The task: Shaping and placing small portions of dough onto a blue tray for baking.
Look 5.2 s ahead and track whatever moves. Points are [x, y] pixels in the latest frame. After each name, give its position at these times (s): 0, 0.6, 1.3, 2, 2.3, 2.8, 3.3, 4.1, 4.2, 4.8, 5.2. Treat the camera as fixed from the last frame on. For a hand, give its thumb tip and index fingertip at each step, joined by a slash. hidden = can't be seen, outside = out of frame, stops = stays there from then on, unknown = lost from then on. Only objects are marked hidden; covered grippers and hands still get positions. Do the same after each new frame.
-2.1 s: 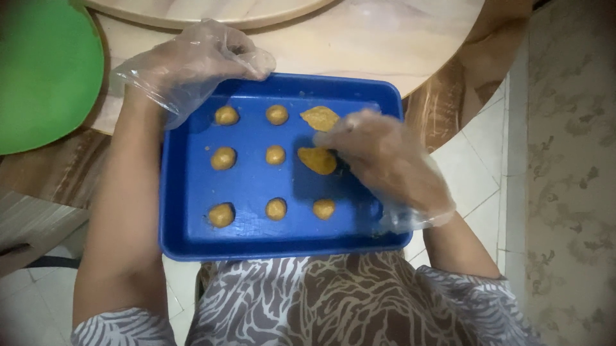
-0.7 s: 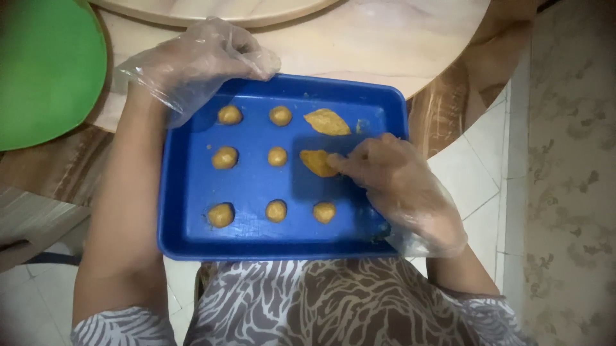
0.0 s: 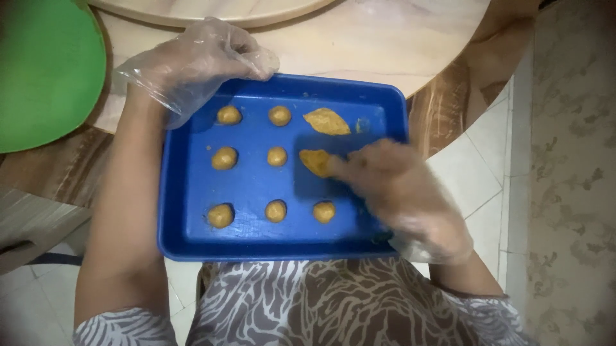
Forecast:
blue plastic tray: [285, 168] [284, 167] [283, 167] [284, 167] [283, 167] [284, 168] [283, 168] [284, 168] [285, 167] [283, 168] [287, 141]
left hand: [265, 78]/[260, 69] [263, 74]/[253, 59] [263, 75]/[257, 63] [265, 74]/[257, 62] [263, 74]/[255, 61] [264, 73]/[256, 60] [264, 72]/[258, 65] [265, 73]/[262, 62] [268, 72]/[263, 70] [267, 83]/[264, 71] [251, 61]/[251, 53]
right hand: [332, 168]/[337, 179] [332, 168]/[347, 180] [334, 171]/[352, 196] [372, 175]/[329, 175] [358, 168]/[327, 175] [361, 152]/[327, 159] [351, 141]/[325, 150] [319, 147]/[316, 144] [325, 145]/[310, 154] [371, 25]/[366, 19] [328, 94]/[305, 100]

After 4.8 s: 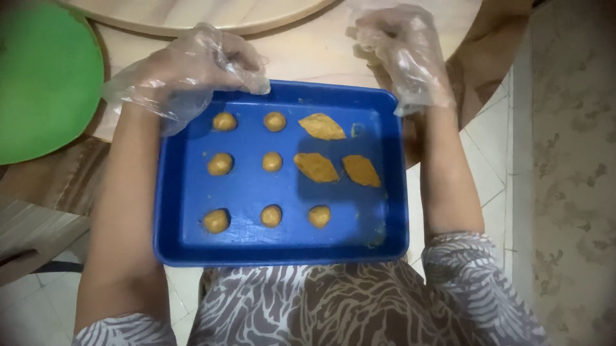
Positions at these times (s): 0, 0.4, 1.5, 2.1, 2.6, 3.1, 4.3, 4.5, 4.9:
blue plastic tray: [281, 173] [284, 146] stops
leaf-shaped dough piece: [316, 167] [316, 167] [314, 139] stops
left hand: [262, 90]/[259, 79] [246, 69]/[245, 61] [246, 71]/[248, 66] [245, 69]/[249, 66] [245, 74]/[250, 67] [249, 71]/[253, 66] stops
right hand: [362, 29]/[357, 24] [320, 98]/[299, 105] [337, 120]/[306, 132] [370, 148]/[358, 120] [371, 149]/[348, 127] [374, 150]/[342, 133] [377, 154]/[325, 133] [379, 157]/[329, 121] [361, 150]/[306, 122]

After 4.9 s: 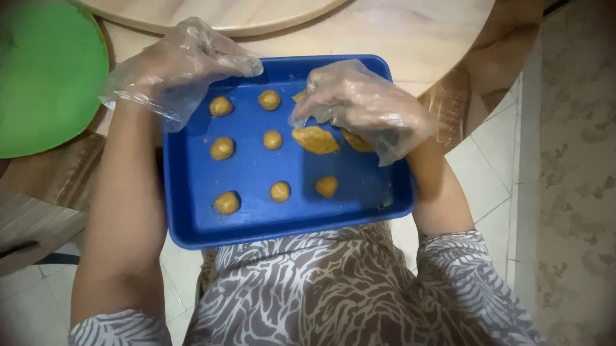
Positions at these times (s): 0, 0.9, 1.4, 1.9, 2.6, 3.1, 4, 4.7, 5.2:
right hand: [365, 154]/[310, 123] [389, 162]/[340, 136] [359, 140]/[336, 133] [387, 159]/[365, 130] [378, 148]/[363, 138] [387, 154]/[376, 130] [385, 153]/[377, 131] [378, 162]/[354, 125] [373, 151]/[349, 129]

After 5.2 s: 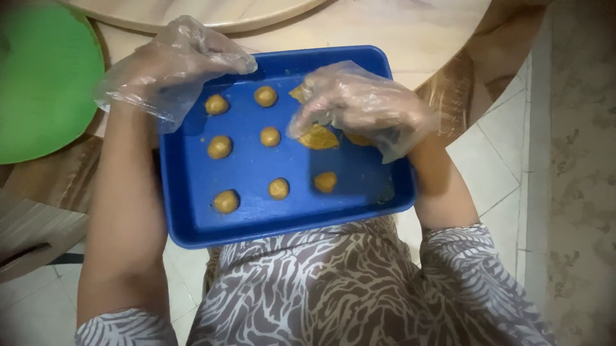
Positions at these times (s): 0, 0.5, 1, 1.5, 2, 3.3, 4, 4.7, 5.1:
leaf-shaped dough piece: [317, 138] [315, 137] [314, 136] [320, 136] [320, 136] [320, 136] [304, 131] [306, 134] [308, 136]
left hand: [249, 69]/[252, 64] [250, 68]/[252, 64] [250, 70]/[252, 62] [254, 67]/[252, 67] [405, 130]/[401, 47] [278, 19]/[283, 19] [249, 46]/[243, 70] [255, 51]/[241, 73] [255, 47]/[248, 66]
right hand: [369, 145]/[339, 123] [337, 111]/[302, 122] [331, 111]/[303, 125] [367, 102]/[319, 71] outside [341, 64]/[335, 57] [315, 133]/[331, 141] [295, 126]/[297, 131] [301, 121]/[291, 119]

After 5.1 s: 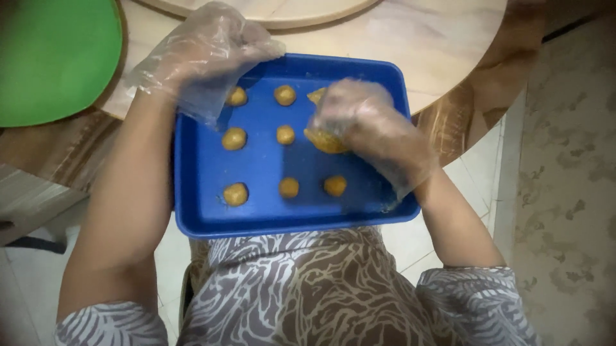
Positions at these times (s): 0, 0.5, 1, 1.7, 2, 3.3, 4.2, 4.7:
left hand: [281, 47]/[268, 65] [280, 50]/[272, 65] [283, 49]/[268, 66] [285, 48]/[267, 72] [286, 49]/[263, 76] [286, 47]/[257, 76] [290, 56]/[250, 74] [292, 58]/[260, 72]
right hand: [322, 126]/[309, 123] [326, 132]/[317, 138] [357, 133]/[331, 136] [348, 116]/[337, 119] [332, 121]/[320, 123] [347, 126]/[325, 132] [349, 129]/[351, 142] [369, 142]/[346, 149]

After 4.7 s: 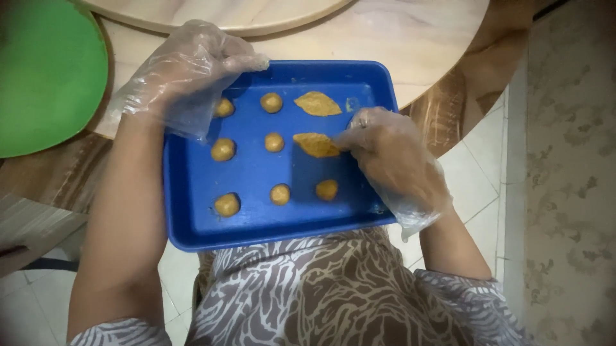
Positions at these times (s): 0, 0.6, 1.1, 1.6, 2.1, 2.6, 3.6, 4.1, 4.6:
left hand: [270, 63]/[240, 80] [268, 60]/[213, 74] [267, 61]/[236, 84] [268, 62]/[212, 73] [267, 63]/[258, 75] [268, 61]/[256, 76] [267, 62]/[234, 86] [268, 60]/[251, 79] [268, 60]/[229, 86]
right hand: [357, 138]/[335, 147] [309, 149]/[334, 150] [317, 145]/[325, 142] [357, 140]/[326, 140] [297, 140]/[340, 154] [299, 147]/[319, 142] [295, 125]/[321, 127] [299, 127]/[328, 123] [319, 129]/[326, 141]

